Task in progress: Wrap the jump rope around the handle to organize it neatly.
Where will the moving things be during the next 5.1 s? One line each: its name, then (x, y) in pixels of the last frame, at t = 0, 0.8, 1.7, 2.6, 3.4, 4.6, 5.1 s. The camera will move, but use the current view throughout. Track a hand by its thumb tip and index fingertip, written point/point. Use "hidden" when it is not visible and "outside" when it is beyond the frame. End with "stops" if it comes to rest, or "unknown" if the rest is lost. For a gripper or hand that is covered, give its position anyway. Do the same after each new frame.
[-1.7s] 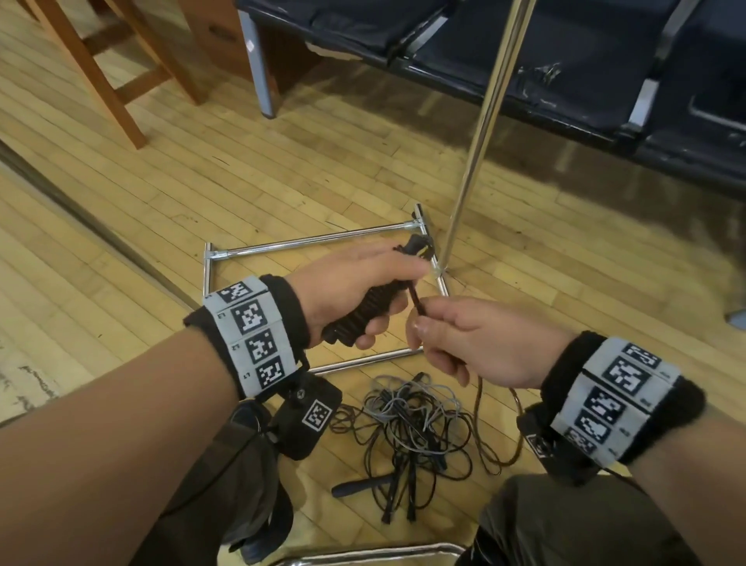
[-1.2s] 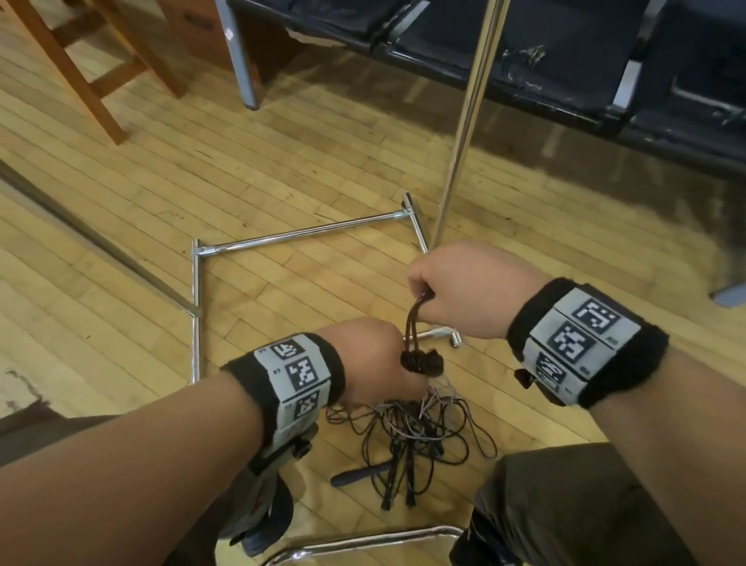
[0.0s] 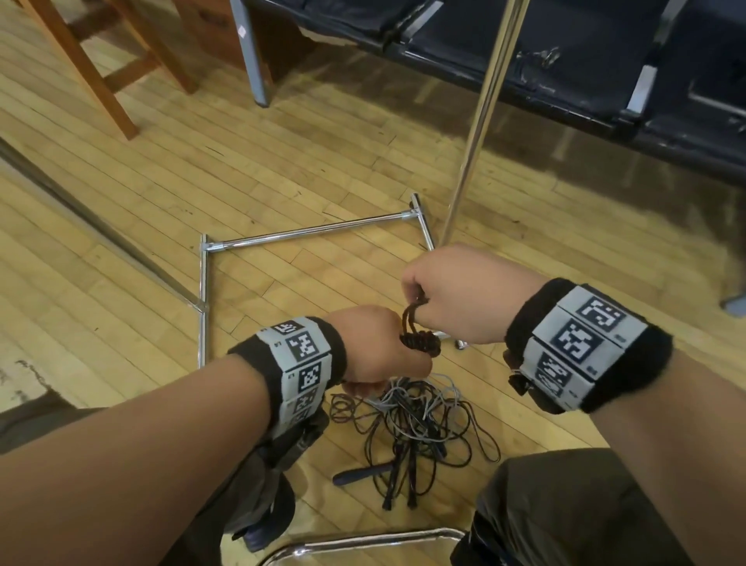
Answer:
dark brown jump rope: (418, 338) (381, 303) (380, 301) (370, 296) (391, 295) stops
left hand: (424, 363)/(395, 374) (419, 279)/(419, 276) (404, 252)/(411, 284) (390, 246)/(406, 285) (410, 238)/(432, 290) (426, 240)/(446, 290) (427, 238)/(448, 287)
right hand: (415, 302)/(417, 311) (441, 295)/(431, 294) (425, 292)/(417, 263) (423, 259)/(411, 243) (445, 260)/(447, 246) (455, 253)/(452, 254) (465, 245)/(460, 248)

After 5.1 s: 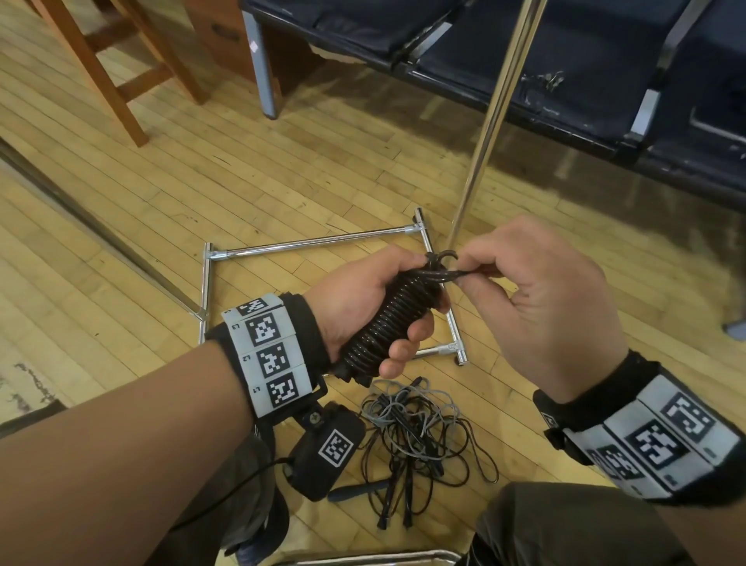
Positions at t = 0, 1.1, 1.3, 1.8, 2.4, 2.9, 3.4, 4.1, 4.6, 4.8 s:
dark brown jump rope: (393, 319) (392, 323) (393, 323) (396, 321) (396, 325) (400, 312) (405, 327) (401, 326) (405, 324) (407, 323)
left hand: (429, 262)/(449, 311) (434, 261)/(456, 314) (444, 263)/(458, 317) (434, 259)/(458, 313) (436, 268)/(448, 310) (420, 269)/(436, 268) (425, 288)/(438, 264) (427, 284)/(440, 263) (425, 285)/(442, 265) (427, 286)/(446, 262)
right hand: (467, 271)/(462, 275) (459, 281)/(462, 280) (456, 281)/(459, 279) (463, 279)/(462, 280) (454, 277)/(455, 279) (459, 281)/(429, 259) (440, 283)/(437, 265) (440, 274)/(449, 247) (444, 274)/(441, 255) (448, 273)/(437, 258)

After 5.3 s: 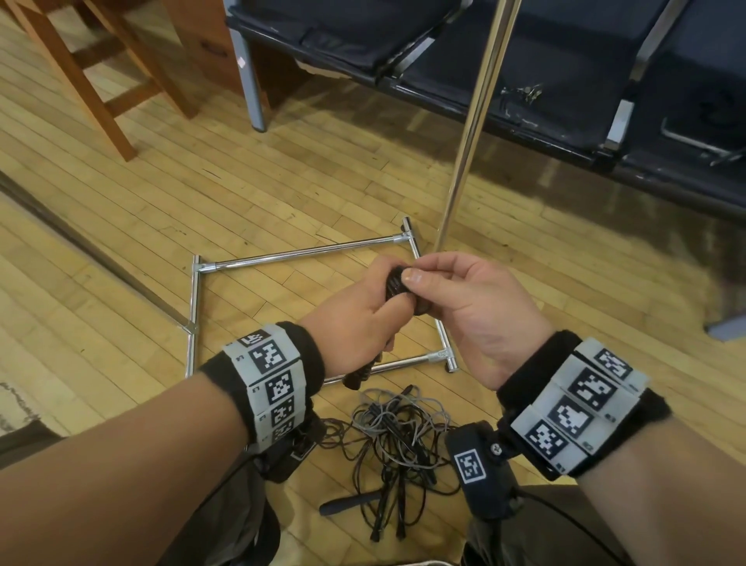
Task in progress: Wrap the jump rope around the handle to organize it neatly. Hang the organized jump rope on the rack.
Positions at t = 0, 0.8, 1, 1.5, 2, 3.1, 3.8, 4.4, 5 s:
dark brown jump rope: (400, 292) (399, 290) (399, 290) (386, 281) (388, 300) (424, 322) (381, 328) (442, 295) hidden
left hand: (413, 290)/(414, 280) (415, 299)/(404, 279) (419, 310)/(402, 279) (402, 297)/(389, 284) (402, 311)/(401, 300) (432, 336)/(416, 333) (420, 298)/(409, 277) (459, 263)/(460, 256) unknown
right hand: (409, 279)/(413, 268) (419, 287)/(416, 262) (416, 289)/(414, 261) (421, 284)/(419, 259) (407, 297)/(391, 282) (439, 269)/(447, 259) (415, 262)/(411, 257) (478, 221)/(474, 225) unknown

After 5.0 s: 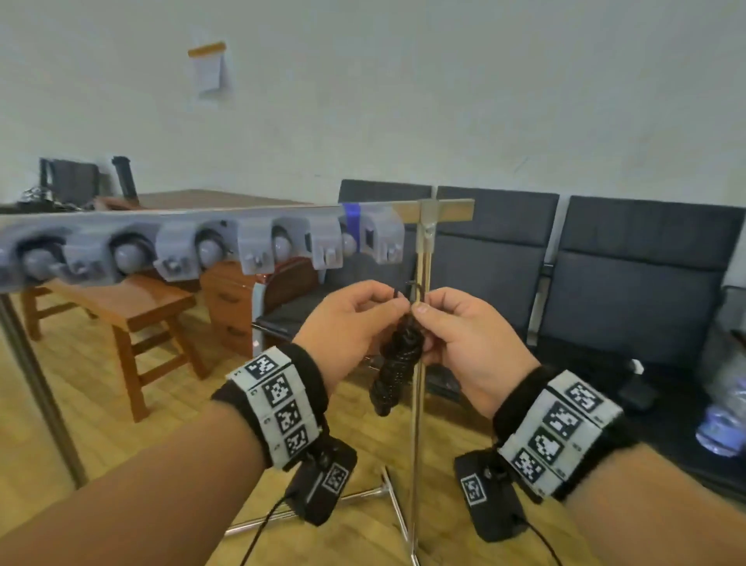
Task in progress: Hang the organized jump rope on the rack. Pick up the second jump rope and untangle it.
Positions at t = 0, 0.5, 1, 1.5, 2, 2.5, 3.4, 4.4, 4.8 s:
dark brown jump rope: (397, 359) (393, 316) (383, 338) (390, 326) hidden hidden hidden hidden hidden
left hand: (403, 305)/(409, 309) (384, 261)/(395, 268) (384, 275)/(392, 284) (376, 472)/(372, 485) outside outside outside outside outside
right hand: (416, 307)/(407, 315) (408, 250)/(400, 264) (399, 271)/(391, 282) (409, 428)/(411, 445) outside outside outside outside outside

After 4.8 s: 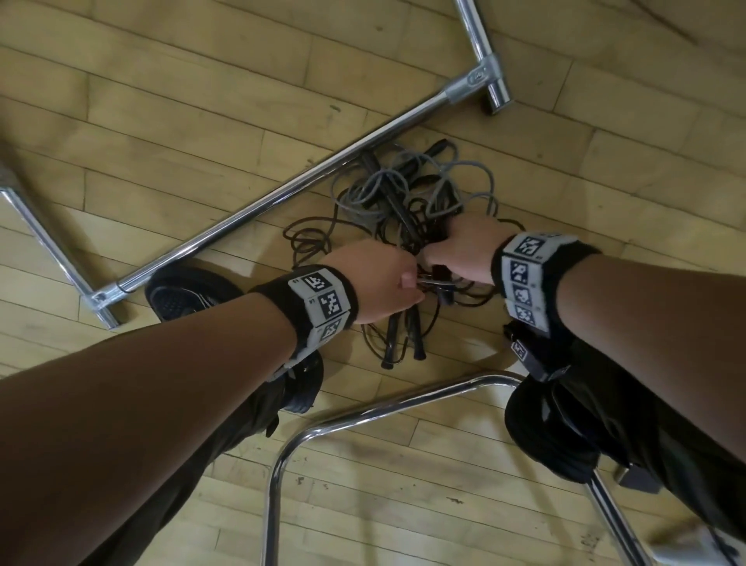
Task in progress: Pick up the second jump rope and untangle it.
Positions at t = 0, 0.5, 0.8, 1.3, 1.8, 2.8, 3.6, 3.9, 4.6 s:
black thick-handled jump rope: (424, 257) (426, 250) (438, 231) (556, 231) hidden hidden hidden hidden hidden
left hand: (421, 285)/(404, 290) (454, 299)/(427, 225) (415, 297)/(432, 198) (390, 438)/(387, 281) unknown
right hand: (423, 256)/(444, 265) (413, 242)/(421, 262) (424, 204)/(427, 227) unknown

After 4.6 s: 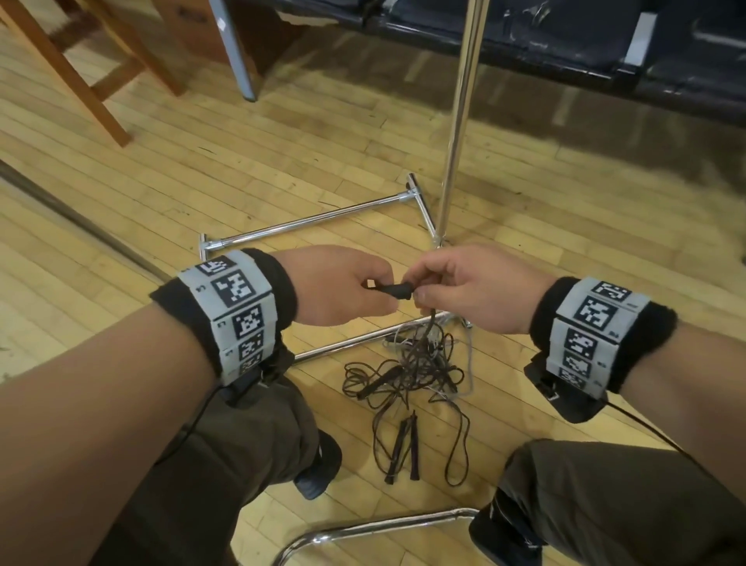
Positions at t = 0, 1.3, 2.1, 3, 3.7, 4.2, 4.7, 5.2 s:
black thick-handled jump rope: (406, 294) (415, 217) (433, 239) (401, 247) (401, 224) (397, 249) (436, 237) (384, 161)
left hand: (397, 298)/(386, 302) (419, 214)/(399, 227) (434, 237)/(454, 212) (388, 149)/(395, 119) (400, 122)/(391, 149) (370, 138)/(374, 117) (456, 199)/(457, 197) (328, 61)/(323, 74)
right hand: (415, 292)/(404, 293) (415, 243)/(418, 271) (430, 231)/(442, 266) (456, 245)/(459, 272) (459, 238)/(460, 266) (473, 260)/(477, 285) (460, 214)/(461, 242) (493, 278)/(494, 299)

